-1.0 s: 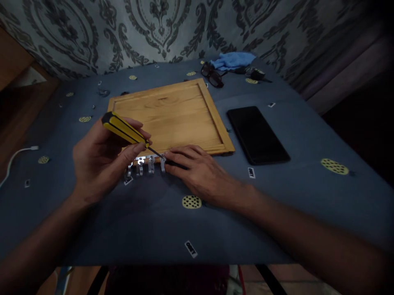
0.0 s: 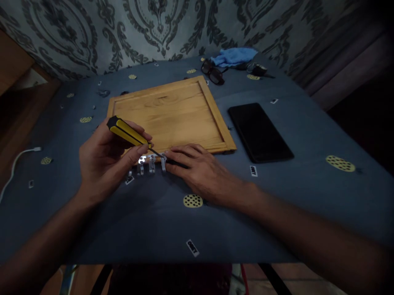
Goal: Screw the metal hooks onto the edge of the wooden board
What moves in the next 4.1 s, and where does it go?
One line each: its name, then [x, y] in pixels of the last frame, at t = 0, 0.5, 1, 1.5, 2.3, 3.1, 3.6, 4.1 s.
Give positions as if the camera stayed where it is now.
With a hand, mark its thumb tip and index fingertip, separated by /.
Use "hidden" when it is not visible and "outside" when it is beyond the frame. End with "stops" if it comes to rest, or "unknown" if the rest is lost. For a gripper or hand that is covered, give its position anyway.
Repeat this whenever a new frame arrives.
left hand: [151, 146]/[146, 130] [152, 148]/[146, 132] [150, 143]/[142, 127] [149, 139]/[140, 125] [149, 143]/[141, 125] [155, 146]/[148, 128] [161, 146]/[153, 131] [151, 146]/[147, 129]

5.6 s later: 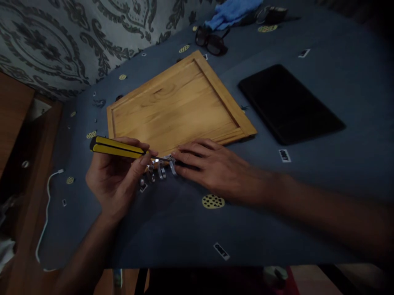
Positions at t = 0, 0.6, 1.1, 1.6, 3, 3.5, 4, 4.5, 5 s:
yellow and black screwdriver: [126, 150] [130, 154] [132, 152] [131, 152] [129, 148] [130, 154] [131, 155] [135, 153] [135, 153]
left hand: [152, 154]/[139, 144] [155, 157]/[144, 149] [155, 157]/[144, 142] [153, 155]/[145, 143] [153, 155]/[136, 139] [155, 155]/[140, 148] [155, 156]/[148, 150] [160, 159]/[152, 148] [159, 160]/[156, 149]

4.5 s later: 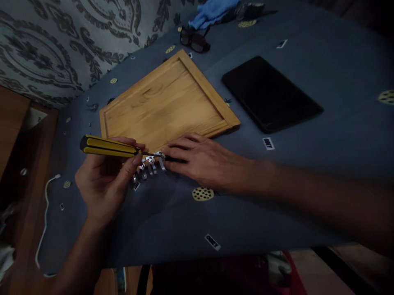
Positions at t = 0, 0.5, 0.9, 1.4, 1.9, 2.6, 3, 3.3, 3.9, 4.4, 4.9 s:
yellow and black screwdriver: [118, 148] [118, 148] [117, 151] [117, 150] [99, 146] [113, 148] [113, 153] stops
left hand: [144, 154]/[134, 143] [143, 154]/[139, 143] [146, 153]/[141, 148] [143, 155]/[134, 143] [130, 150]/[120, 137] [141, 150]/[132, 144] [144, 155]/[131, 149] [143, 154]/[130, 149] [137, 151]/[136, 144] [139, 154]/[127, 145] [139, 156]/[127, 142]

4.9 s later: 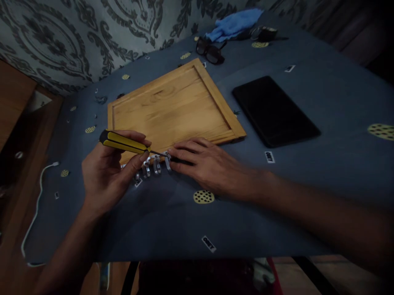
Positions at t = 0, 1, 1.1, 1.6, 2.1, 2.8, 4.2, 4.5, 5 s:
left hand: [151, 153]/[143, 138] [150, 148]/[137, 142] [149, 148]/[137, 143] [149, 147]/[136, 143] [152, 151]/[143, 146] [153, 152]/[140, 140] [152, 151]/[150, 145] [150, 148]/[144, 142] [148, 151]/[141, 140]

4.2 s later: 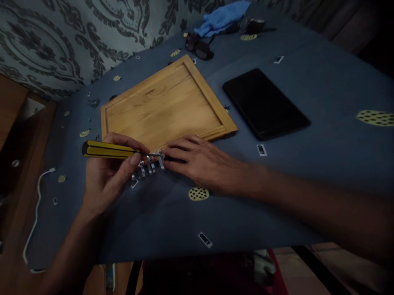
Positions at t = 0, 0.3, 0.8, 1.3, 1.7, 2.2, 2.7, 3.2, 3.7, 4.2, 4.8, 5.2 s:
yellow and black screwdriver: [118, 151] [116, 148] [117, 149] [103, 146] [113, 147] [117, 149] [120, 150] [120, 151] [111, 147] [120, 149] [121, 147] [116, 147]
left hand: [141, 151]/[140, 146] [140, 149]/[133, 143] [139, 152]/[130, 141] [132, 147]/[116, 135] [140, 151]/[126, 139] [141, 151]/[129, 142] [140, 153]/[134, 143] [141, 157]/[134, 143] [135, 150]/[123, 138] [141, 153]/[135, 142] [142, 153]/[137, 143] [138, 152]/[130, 141]

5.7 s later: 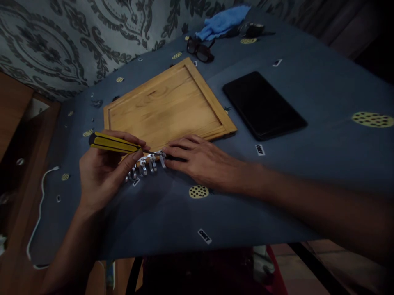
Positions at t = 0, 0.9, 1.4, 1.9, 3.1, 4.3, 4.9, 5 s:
left hand: [144, 152]/[138, 141] [146, 153]/[141, 144] [147, 155]/[144, 145] [144, 154]/[145, 150] [143, 148]/[130, 136] [136, 146]/[120, 137] [141, 146]/[125, 139] [141, 146]/[124, 139]

